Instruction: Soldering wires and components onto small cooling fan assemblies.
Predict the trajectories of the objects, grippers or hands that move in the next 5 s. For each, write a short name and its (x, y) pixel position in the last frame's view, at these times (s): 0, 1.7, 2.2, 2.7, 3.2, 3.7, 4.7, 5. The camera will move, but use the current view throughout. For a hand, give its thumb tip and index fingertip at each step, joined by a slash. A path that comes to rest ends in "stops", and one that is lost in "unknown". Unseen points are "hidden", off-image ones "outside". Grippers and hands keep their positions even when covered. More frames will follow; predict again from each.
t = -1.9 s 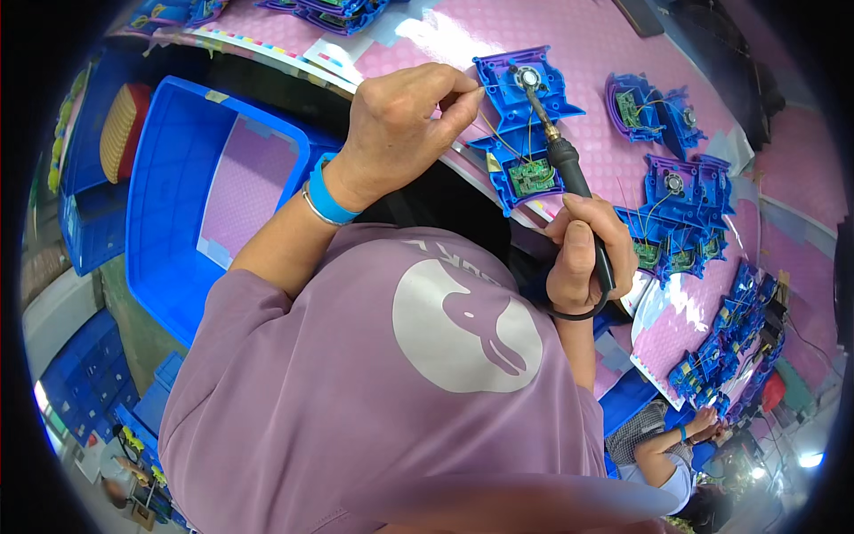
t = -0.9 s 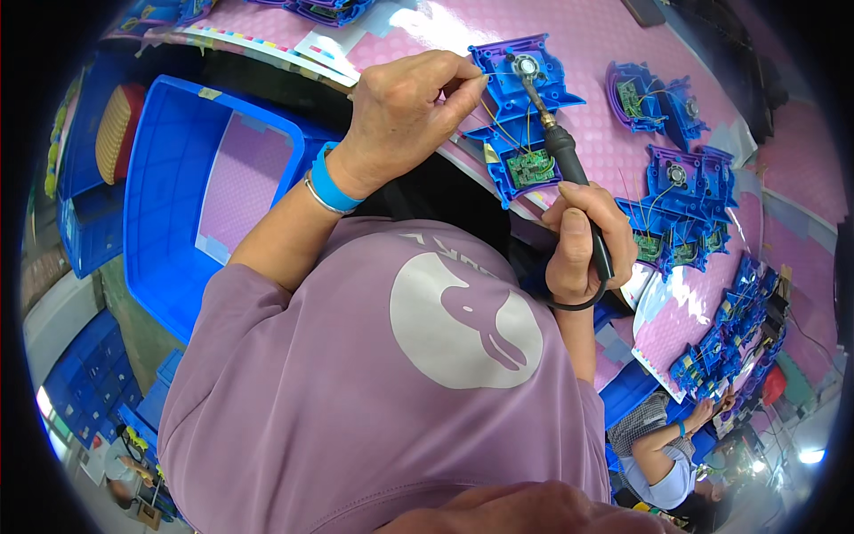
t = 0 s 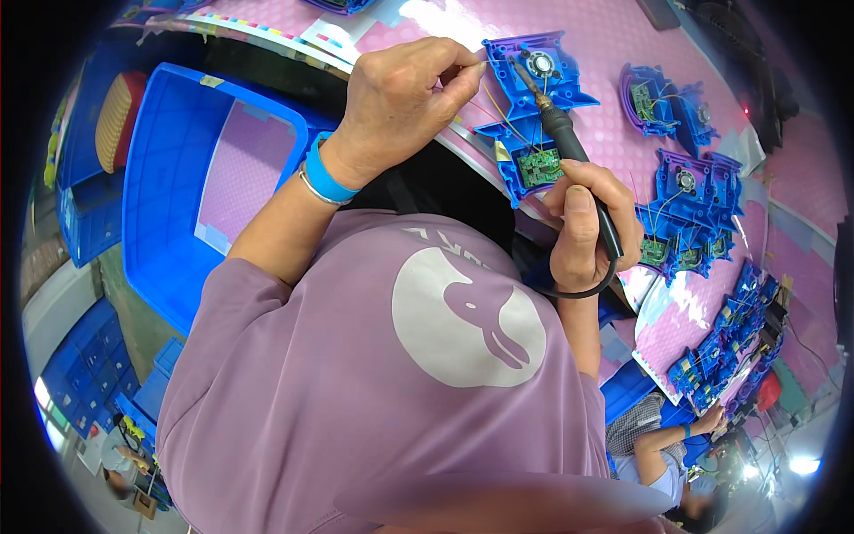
black soldering iron: (564, 136) (567, 136) (572, 138) (583, 145) (590, 152) (589, 151) (617, 163) (633, 192)
thin solder wire: (490, 61) hidden (492, 91) (481, 119) hidden hidden hidden hidden
blue wired plastic housing assembly: (532, 117) (532, 117) (532, 117) (532, 117) (532, 117) (532, 117) (533, 116) (538, 101)
right hand: (577, 188)/(571, 158) (578, 189)/(574, 159) (580, 193)/(578, 162) (591, 205)/(593, 171) (603, 212)/(600, 180) (600, 207)/(596, 183) (623, 225)/(623, 193) (634, 256)/(636, 221)

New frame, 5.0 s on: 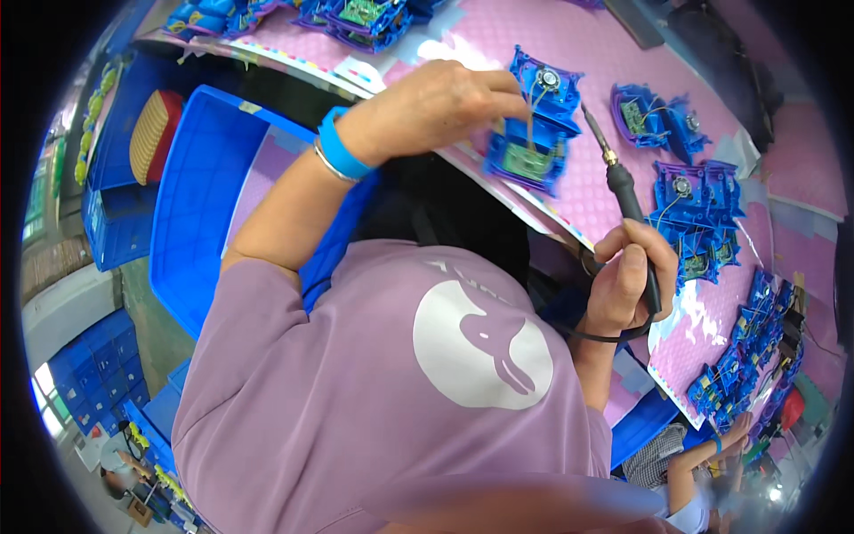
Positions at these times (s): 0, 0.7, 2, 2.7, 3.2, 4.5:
black soldering iron: (624, 191) (656, 211) (700, 231) (619, 154) (610, 127) (614, 154)
thin solder wire: hidden hidden hidden hidden (533, 170) (517, 92)
blue wired plastic housing assembly: (536, 123) (453, 13) (432, 21) (432, 21) (432, 21) hidden
blue wired plastic housing assembly: (660, 120) (660, 120) (641, 144) (560, 135) (553, 136) (551, 140)
left hand: (483, 113)/(514, 110) (432, 5)/(465, 4) (611, 134)/(635, 131) (506, 145)/(523, 113) (534, 180)/(557, 98) (506, 102)/(493, 96)
right hand: (633, 250)/(631, 218) (652, 257)/(655, 229) (688, 278)/(693, 254) (588, 194)/(599, 170) (560, 177)/(595, 158) (612, 217)/(612, 192)

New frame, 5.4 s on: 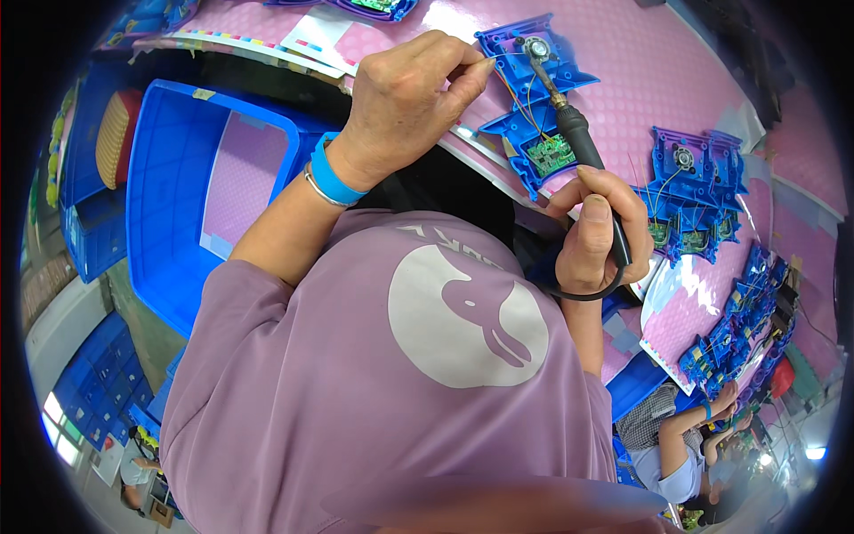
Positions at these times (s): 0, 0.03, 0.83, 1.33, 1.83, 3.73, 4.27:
black soldering iron: (579, 136) (579, 136) (564, 121) (563, 121) (565, 121) (580, 133) (592, 141)
thin solder wire: (500, 56) (500, 56) (484, 52) (481, 46) (490, 82) (488, 88) hidden
left hand: (487, 68)/(475, 63) (488, 67)/(476, 62) (471, 64)/(459, 61) (478, 61)/(473, 47) (480, 80)/(486, 66) (465, 72)/(487, 62) (485, 107)/(504, 97)
right hand: (593, 196)/(586, 162) (593, 196)/(586, 163) (586, 178)/(578, 145) (583, 178)/(576, 146) (586, 178)/(579, 146) (598, 197)/(591, 162) (610, 211)/(602, 173)

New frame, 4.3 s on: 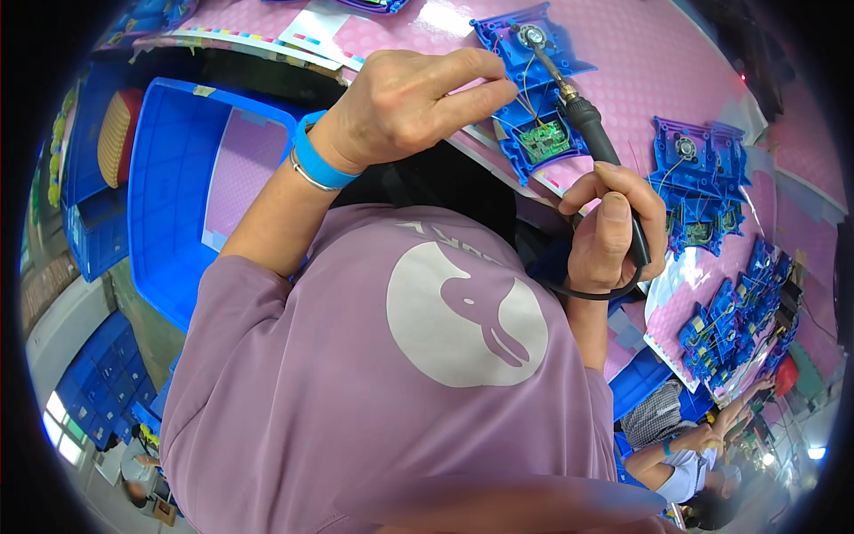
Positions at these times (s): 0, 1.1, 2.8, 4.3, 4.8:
black soldering iron: (591, 128) (588, 118) (662, 210) (632, 115) (653, 143)
blue wired plastic housing assembly: (535, 91) (535, 91) outside outside outside
blue wired plastic housing assembly: (678, 187) (678, 187) (678, 187) (547, 95) (552, 95)
left hand: (483, 96)/(502, 86) (499, 75)/(507, 62) outside (493, 100)/(529, 68) (494, 39)/(524, 18)
right hand: (612, 198)/(603, 161) (608, 187)/(599, 159) (656, 269)/(659, 239) (557, 163)/(604, 137) (604, 181)/(623, 166)

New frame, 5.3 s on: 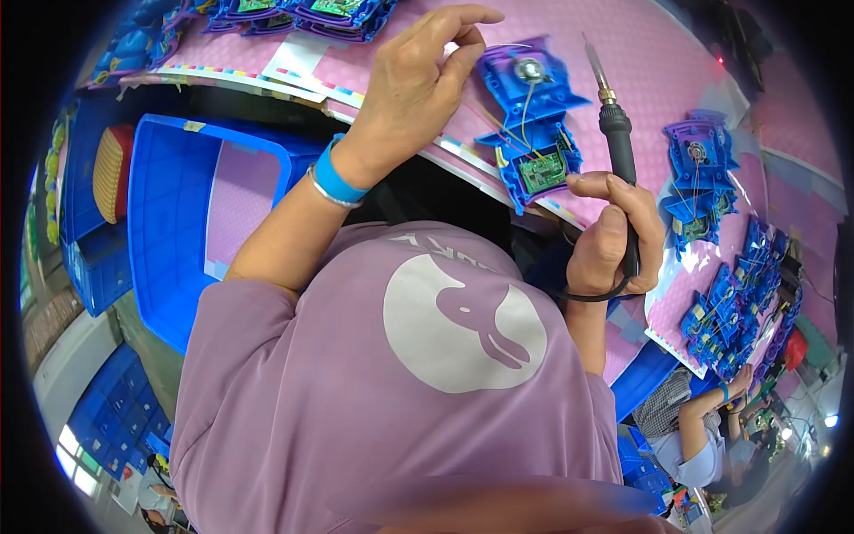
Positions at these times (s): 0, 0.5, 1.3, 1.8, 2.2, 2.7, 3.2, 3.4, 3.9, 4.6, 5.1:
black soldering iron: (619, 142) (588, 166) (563, 160) (557, 158) (543, 151) (545, 152) (543, 152) (542, 150) (549, 149) (532, 129) (542, 134)
thin solder wire: hidden (475, 84) (471, 96) (461, 93) (457, 95) (460, 93) (454, 82) (456, 100) (461, 147) (454, 102) (454, 95)
left hand: (483, 44)/(500, 16) (462, 93)/(479, 61) (459, 103)/(474, 77) (452, 105)/(460, 75) (444, 106)/(453, 77) (451, 104)/(461, 73) (443, 98)/(445, 72) (441, 116)/(434, 78) (445, 125)/(463, 111) (442, 97)/(456, 84) (440, 94)/(450, 80)
right hand: (611, 209)/(613, 175) (608, 248)/(602, 201) (590, 226)/(580, 188) (589, 225)/(580, 186) (567, 202)/(562, 184) (567, 202)/(563, 184) (573, 206)/(565, 175) (573, 202)/(564, 174) (580, 201)/(571, 176) (565, 178)/(554, 152) (575, 187)/(564, 158)

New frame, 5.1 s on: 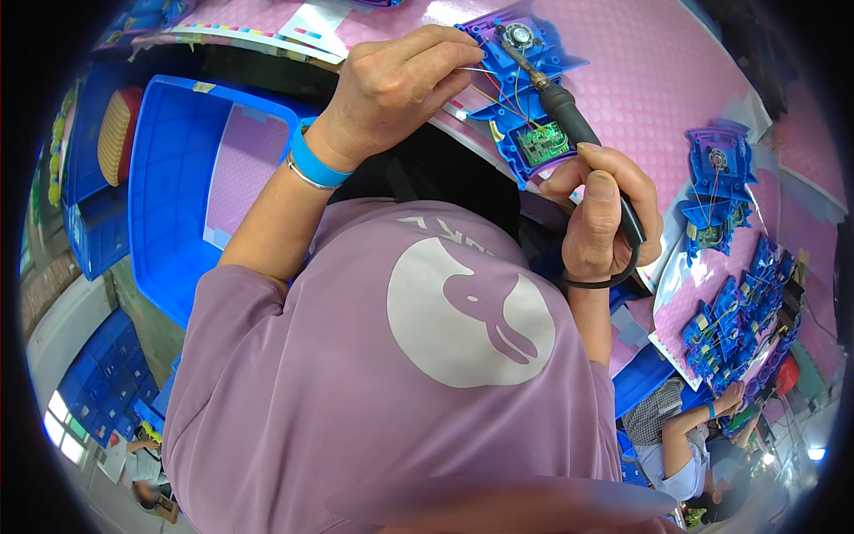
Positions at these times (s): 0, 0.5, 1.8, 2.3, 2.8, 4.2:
black soldering iron: (567, 116) (578, 123) (586, 121) (590, 125) (654, 170) (738, 316)
thin solder wire: (478, 69) (476, 108) (496, 85) (493, 80) hidden hidden
blue wired plastic housing assembly: (526, 92) (526, 92) (526, 92) (526, 92) (580, 75) outside
left hand: (463, 68)/(475, 54) (455, 100)/(477, 91) (483, 77)/(494, 63) (481, 85)/(494, 64) (514, 53)/(550, 56) (692, 180)/(710, 181)
right hand: (597, 174)/(588, 143) (604, 185)/(595, 160) (611, 186)/(602, 158) (616, 192)/(607, 163) (668, 237)/(662, 198) (716, 376)/(728, 340)

